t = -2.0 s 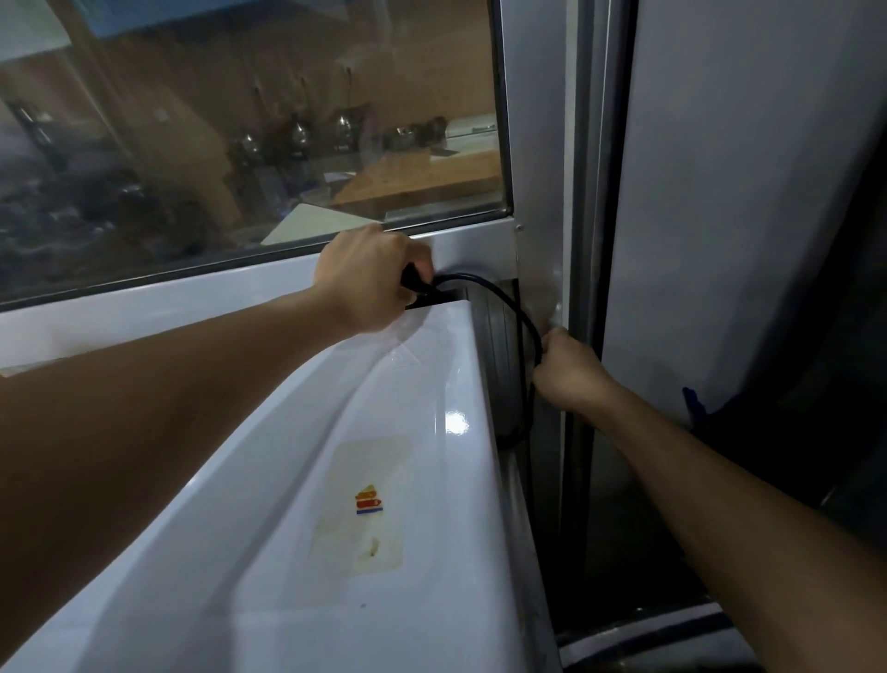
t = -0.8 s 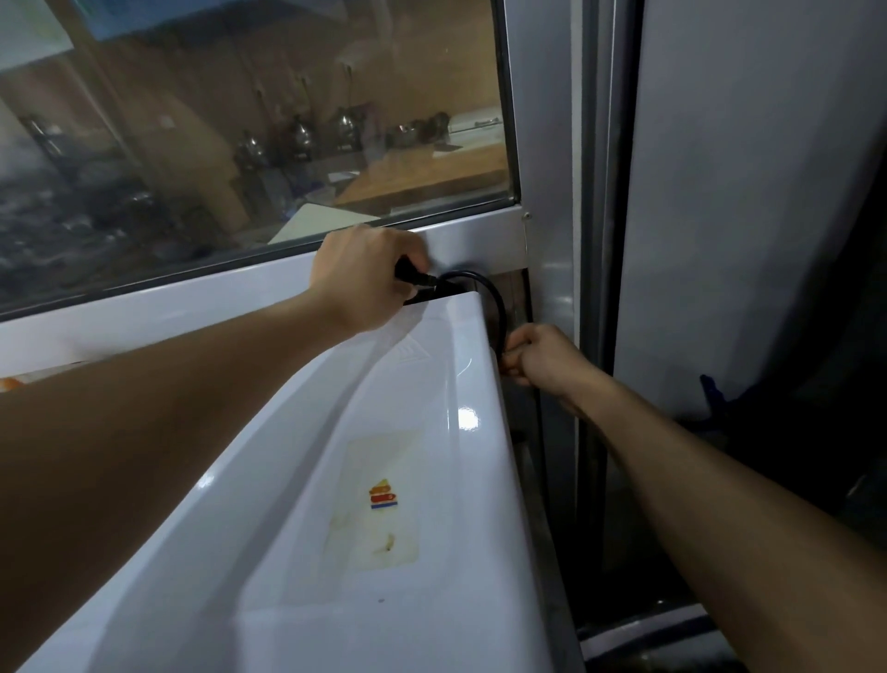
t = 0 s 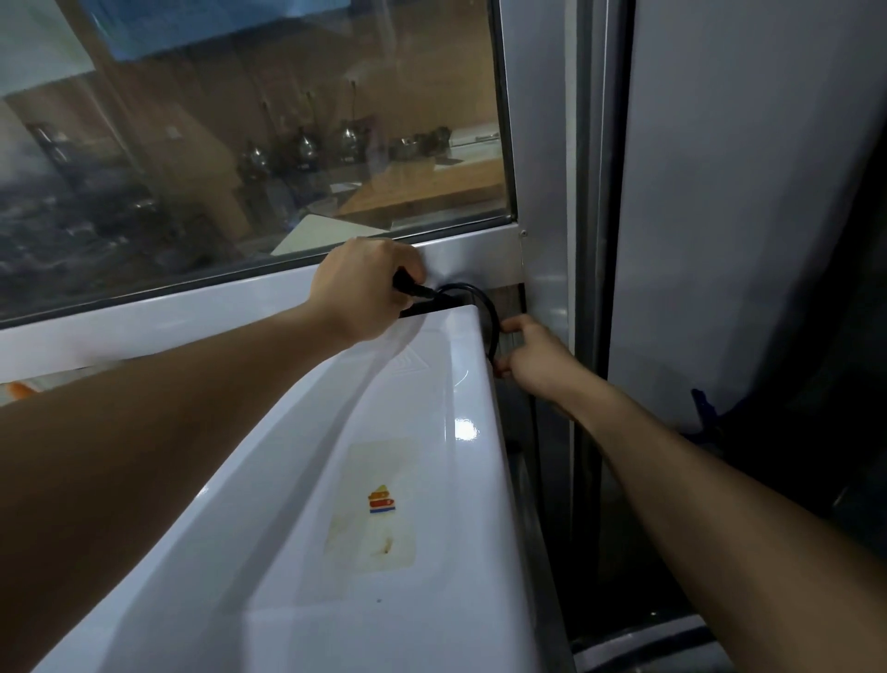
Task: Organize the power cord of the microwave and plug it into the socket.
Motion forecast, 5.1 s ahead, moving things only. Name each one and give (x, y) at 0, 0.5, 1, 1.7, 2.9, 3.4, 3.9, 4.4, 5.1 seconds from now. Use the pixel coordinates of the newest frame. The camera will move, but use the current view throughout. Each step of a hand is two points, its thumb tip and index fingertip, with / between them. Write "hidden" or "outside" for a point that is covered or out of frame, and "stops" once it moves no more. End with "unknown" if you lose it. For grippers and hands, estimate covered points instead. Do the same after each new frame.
left hand: (402, 289)/(418, 282) (404, 294)/(422, 283) (396, 305)/(405, 291) (393, 290)/(411, 279) (403, 287)/(398, 278) (416, 294)/(407, 284) (408, 307)/(402, 298) (389, 309)/(384, 301) (383, 313)/(383, 304)
right hand: (503, 359)/(496, 326) (524, 370)/(501, 351) (528, 368)/(501, 332) (538, 365)/(512, 322) (496, 348)/(499, 355) (507, 350)/(508, 359) (518, 372)/(498, 366) (512, 369)/(499, 348) (514, 374)/(506, 346)

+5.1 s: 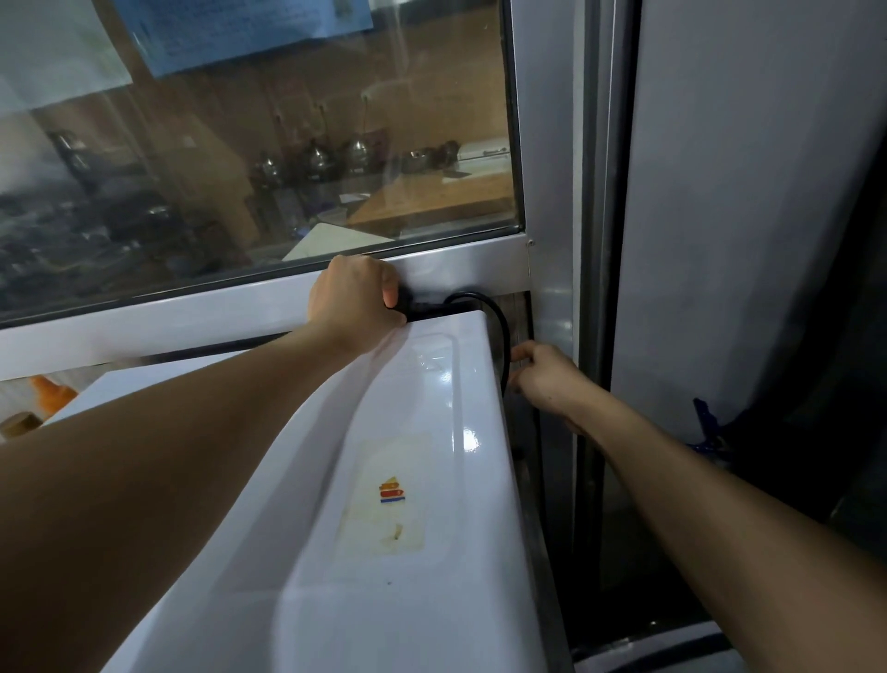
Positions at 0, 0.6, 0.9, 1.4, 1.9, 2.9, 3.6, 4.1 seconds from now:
black power cord with plug: (491, 304) (493, 306) (497, 307) (501, 311) (505, 314) (508, 317) (509, 306) (498, 309)
left hand: (393, 316)/(394, 308) (383, 309)/(398, 295) (393, 304)/(404, 291) (399, 302)/(408, 282) (406, 307)/(415, 278) (438, 299)/(434, 269) (443, 295)/(445, 272) (432, 299)/(433, 280)
right hand: (518, 379)/(511, 352) (523, 381)/(517, 353) (535, 377)/(518, 358) (537, 377)/(524, 350) (536, 375)/(527, 348) (527, 360)/(532, 327) (527, 349)/(528, 359) (525, 385)/(512, 389)

